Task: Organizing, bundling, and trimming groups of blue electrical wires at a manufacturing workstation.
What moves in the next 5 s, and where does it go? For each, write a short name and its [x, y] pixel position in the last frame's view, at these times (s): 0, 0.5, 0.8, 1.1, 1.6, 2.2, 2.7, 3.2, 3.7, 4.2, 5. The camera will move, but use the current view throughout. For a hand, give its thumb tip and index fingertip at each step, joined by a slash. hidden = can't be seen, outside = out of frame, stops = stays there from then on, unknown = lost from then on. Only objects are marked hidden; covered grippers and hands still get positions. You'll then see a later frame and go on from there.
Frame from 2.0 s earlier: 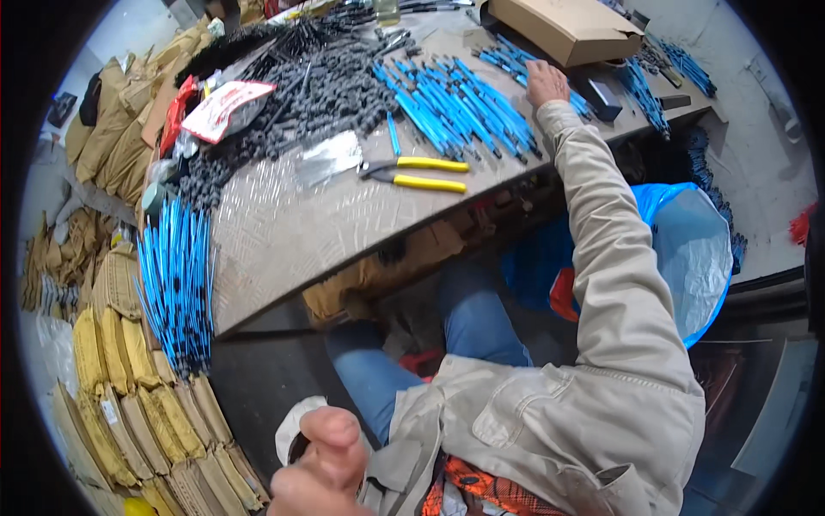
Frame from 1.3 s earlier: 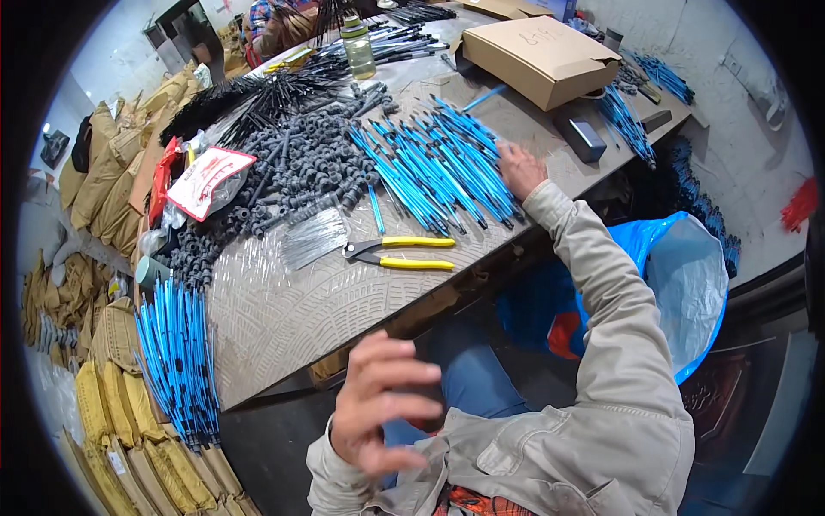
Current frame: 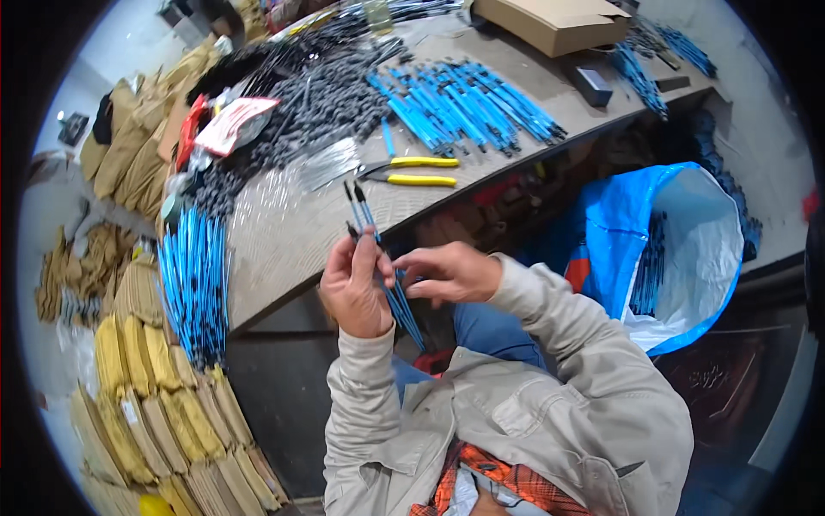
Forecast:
bundle of blue black-tipped ribs: [384, 271] [364, 294] [392, 290] [400, 301] [403, 304] [391, 294] [345, 240] [343, 262] [327, 278] [387, 283] [364, 250]
blue folding rib: hidden hidden [501, 65] [505, 52] [502, 44] [498, 31] [416, 209] [360, 241] [322, 267] hidden hidden
blue folding rib: hidden hidden hidden hidden hidden hidden hidden hidden hidden [480, 39] [372, 219]
left hand: [364, 242]/[366, 228] [327, 269]/[329, 258] [369, 267]/[377, 259] [378, 269]/[387, 262] [385, 277]/[393, 267] [381, 275]/[395, 267] [306, 224]/[319, 201] [327, 233]/[315, 216] [279, 261]/[274, 243] [353, 260]/[364, 241] [369, 221]/[361, 212]
right hand: [416, 293]/[402, 277] [507, 93]/[520, 92] [522, 82]/[532, 80] [519, 76]/[528, 69] [509, 78]/[514, 70] [526, 40]/[528, 38] [493, 186]/[487, 176] [436, 253]/[429, 246] [475, 105]/[473, 102] [513, 58]/[518, 56] [424, 262]/[415, 244]

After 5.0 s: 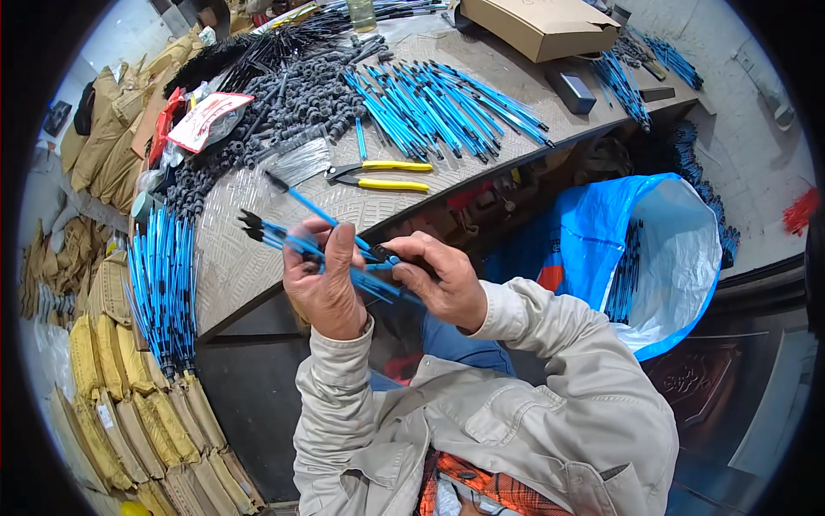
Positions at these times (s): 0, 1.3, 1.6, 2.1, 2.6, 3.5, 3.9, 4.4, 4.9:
bundle of blue black-tipped ribs: [329, 261] [342, 257] [347, 250] [340, 268] [335, 271] [330, 285] [338, 288] [335, 283] [308, 262]
blue folding rib: hidden [570, 148] [365, 220] hidden hidden hidden hidden hidden hidden
blue folding rib: hidden [492, 93] [492, 93] [477, 77] [493, 199] hidden hidden hidden hidden
blue folding rib: hidden hidden hidden hidden hidden [460, 86] [495, 79] [472, 72] [331, 255]
left hand: [334, 229]/[326, 220] [309, 223]/[336, 204] [356, 230]/[358, 208] [307, 239]/[330, 227] [304, 230]/[323, 216] [309, 262]/[322, 248] [326, 261]/[334, 246] [323, 247]/[330, 232] [291, 237]/[291, 230]
right hand: [391, 273]/[383, 254] [563, 194]/[553, 174] [426, 268]/[415, 246] [501, 93]/[508, 87] [507, 212]/[500, 207] [492, 108]/[504, 107] [511, 105]/[517, 103] [502, 123]/[502, 118] [408, 282]/[401, 276]

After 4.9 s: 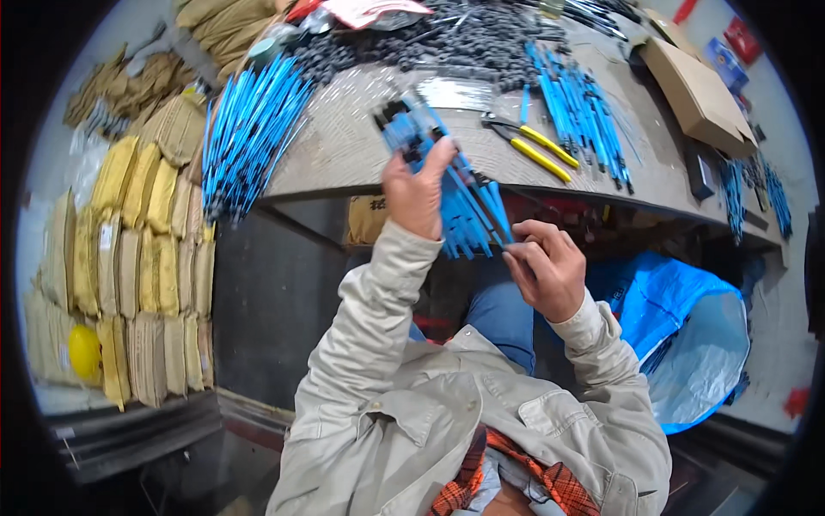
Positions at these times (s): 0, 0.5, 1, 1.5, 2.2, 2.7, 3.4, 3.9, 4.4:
bundle of blue black-tipped ribs: [445, 181] [460, 197] [402, 188] [412, 192] [425, 155] [393, 170] [461, 262] [475, 261] [446, 275]
blue folding rib: hidden hidden hidden [586, 79] [496, 155] [451, 184] hidden hidden hidden
left hand: [444, 149]/[444, 143] [470, 168]/[467, 156] [393, 151]/[388, 134] [407, 168]/[409, 149] [421, 97]/[436, 91] [405, 128]/[406, 117] [487, 282]/[490, 261] [495, 288]/[498, 271] [495, 338]/[509, 312]
right hand: [520, 250]/[522, 241] [490, 242]/[491, 240] [544, 109]/[559, 109] [600, 116]/[601, 124] [558, 228]/[566, 221] [521, 227]/[522, 223] [464, 268]/[467, 259] [475, 266]/[469, 259] [479, 281]/[433, 259]

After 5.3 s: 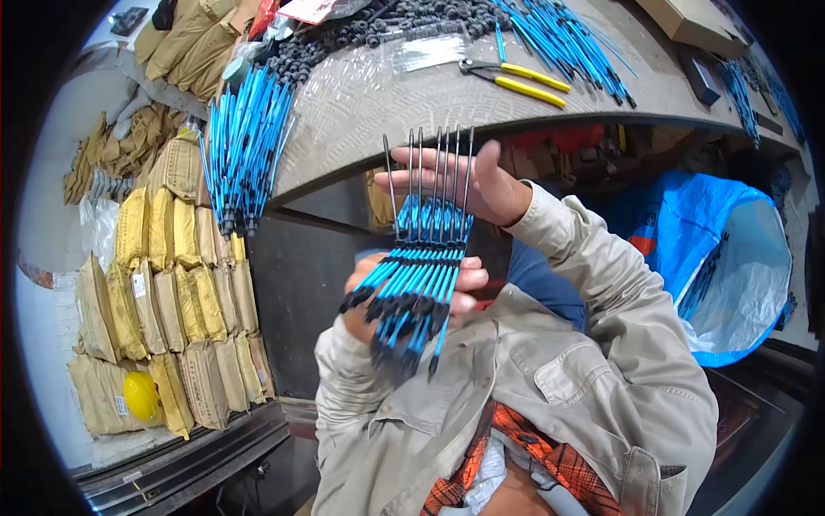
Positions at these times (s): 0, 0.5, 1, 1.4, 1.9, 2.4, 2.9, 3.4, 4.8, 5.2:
bundle of blue black-tipped ribs: [423, 258] [402, 148] [409, 136] [409, 144] [404, 142] stops
left hand: [452, 338]/[473, 314] [433, 173]/[439, 149] [417, 138]/[429, 127] [421, 144]/[427, 134] [417, 146]/[423, 134] [420, 148]/[422, 133] [423, 148]/[424, 132] [409, 135]/[424, 126] [400, 133]/[425, 134] [400, 132]/[425, 134]
right hand: [487, 141]/[400, 163] [419, 26]/[416, 37] [427, 33]/[430, 36] [452, 103]/[437, 99] [455, 109]/[428, 97] [446, 111]/[419, 102] [445, 116]/[418, 104] [446, 111]/[419, 101] [440, 111]/[424, 104] [439, 113]/[424, 105]

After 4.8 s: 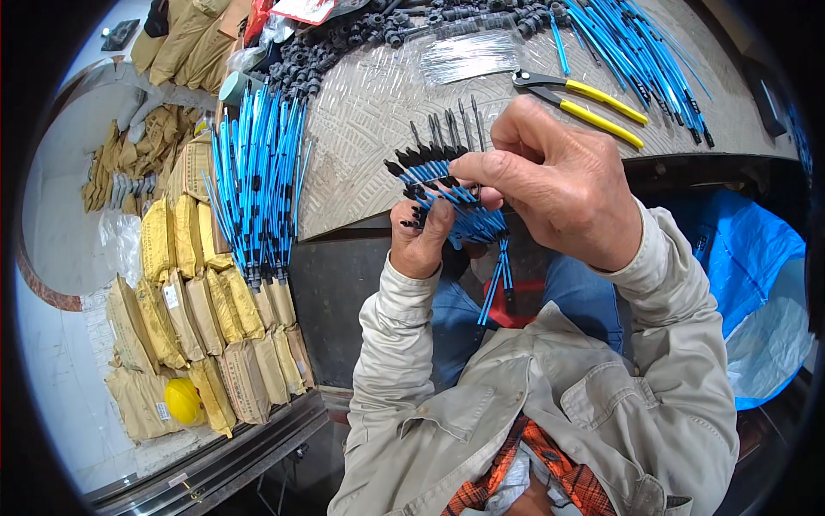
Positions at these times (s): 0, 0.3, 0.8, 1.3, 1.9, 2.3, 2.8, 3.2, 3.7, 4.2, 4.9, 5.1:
bundle of blue black-tipped ribs: [451, 200] [452, 200] [454, 201] [457, 196] [452, 196] [452, 198] [453, 197] [454, 197] [464, 205] [462, 201] [468, 209] [471, 208]
left hand: [445, 201]/[475, 188] [446, 202]/[476, 186] [444, 205]/[474, 192] [425, 204]/[462, 174] [429, 200]/[467, 176] [432, 201]/[474, 180] [392, 225]/[480, 183] [358, 234]/[475, 193] [423, 189]/[472, 180] [406, 190]/[469, 166] [407, 213]/[473, 181] [425, 215]/[474, 188]
right hand: [499, 175]/[479, 171] [498, 178]/[478, 172] [494, 181]/[472, 174] [489, 176]/[462, 167] [500, 170]/[472, 163] [501, 174]/[477, 167] [494, 178]/[474, 170] [481, 184]/[458, 174] [485, 179]/[429, 167] [500, 168]/[445, 157] [489, 179]/[449, 169] [486, 184]/[447, 172]

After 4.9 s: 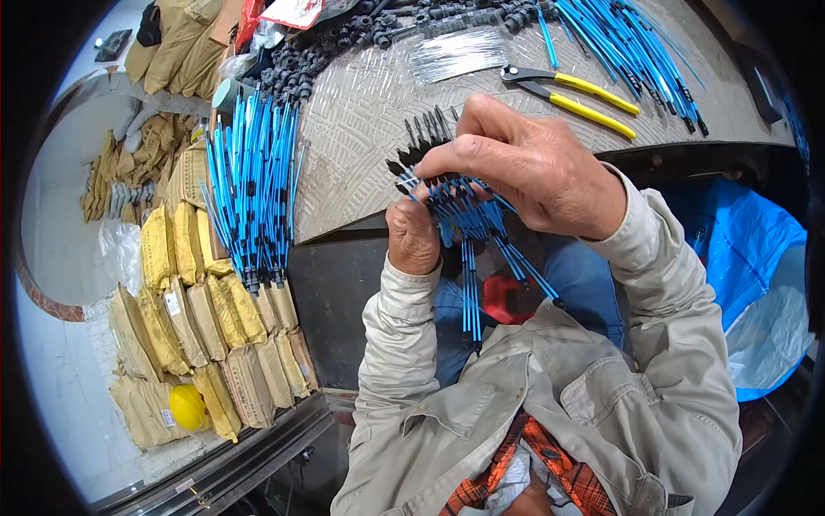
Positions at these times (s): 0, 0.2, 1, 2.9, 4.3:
bundle of blue black-tipped ribs: [458, 206] [461, 206] [469, 195] hidden [451, 186]
left hand: [397, 213]/[464, 179] [415, 214]/[465, 185] [494, 212]/[496, 193] unknown
right hand: [478, 175]/[436, 167] [475, 181]/[434, 170] [458, 163]/[431, 157] [504, 109]/[476, 103] [499, 116]/[469, 117]

